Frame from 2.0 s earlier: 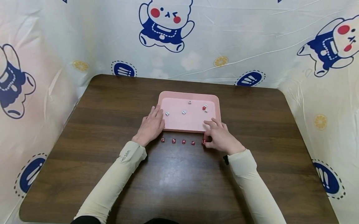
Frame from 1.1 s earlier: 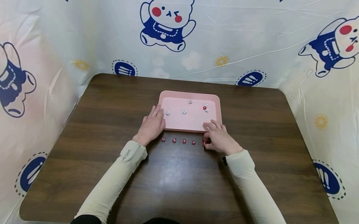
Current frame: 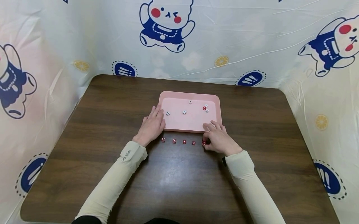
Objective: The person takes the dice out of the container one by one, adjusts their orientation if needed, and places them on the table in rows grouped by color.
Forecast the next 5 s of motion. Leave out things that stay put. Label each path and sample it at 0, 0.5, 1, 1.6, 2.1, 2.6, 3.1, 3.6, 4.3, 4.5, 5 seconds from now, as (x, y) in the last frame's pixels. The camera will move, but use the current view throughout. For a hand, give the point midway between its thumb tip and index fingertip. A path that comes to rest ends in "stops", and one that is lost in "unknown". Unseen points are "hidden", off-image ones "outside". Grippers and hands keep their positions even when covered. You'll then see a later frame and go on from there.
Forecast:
right hand: (200, 146) (199, 143) (199, 135) (201, 118) (201, 115) (200, 110) (200, 108) (199, 109) (200, 111) stops

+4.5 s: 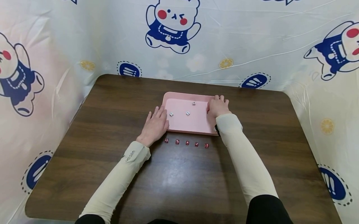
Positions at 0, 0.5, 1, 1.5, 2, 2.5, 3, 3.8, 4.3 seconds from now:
right hand: (204, 113) (203, 113) (203, 114) (204, 115) (204, 115) (205, 114) (207, 114) (208, 115) (210, 116)

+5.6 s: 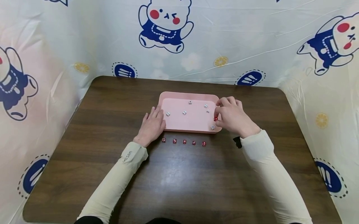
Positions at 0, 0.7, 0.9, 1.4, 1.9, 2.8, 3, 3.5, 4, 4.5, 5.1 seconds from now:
red die: (216, 119) (217, 130) (216, 133) (215, 139) (214, 143) stops
right hand: (211, 122) (212, 132) (211, 135) (210, 142) (210, 145) (209, 147) (209, 147) (209, 147) (209, 146) (209, 147) (207, 140)

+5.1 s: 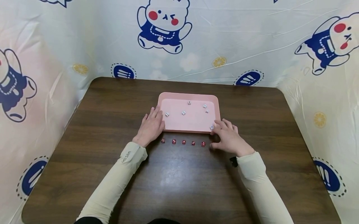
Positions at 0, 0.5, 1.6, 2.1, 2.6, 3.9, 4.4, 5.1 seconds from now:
right hand: (207, 140) (212, 132) (206, 117) unknown

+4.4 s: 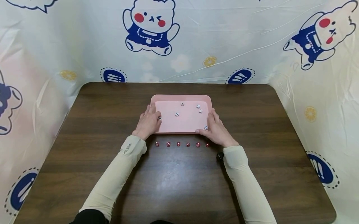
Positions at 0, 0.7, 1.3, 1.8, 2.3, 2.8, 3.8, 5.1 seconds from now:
white die: (160, 118) (157, 118) (152, 121) (153, 125) (153, 133) (155, 141) (156, 151) (155, 155)
left hand: (155, 120) (153, 120) (147, 123) (147, 128) (148, 135) (150, 143) (152, 152) (150, 157)

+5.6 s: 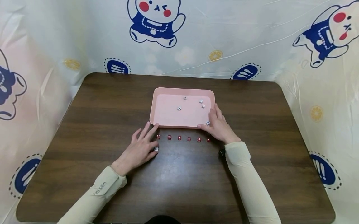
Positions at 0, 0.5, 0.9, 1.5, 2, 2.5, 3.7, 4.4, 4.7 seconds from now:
left hand: (151, 151) (151, 151) (153, 149) (159, 129) (165, 113) (170, 105) (171, 109) (174, 109) (175, 109)

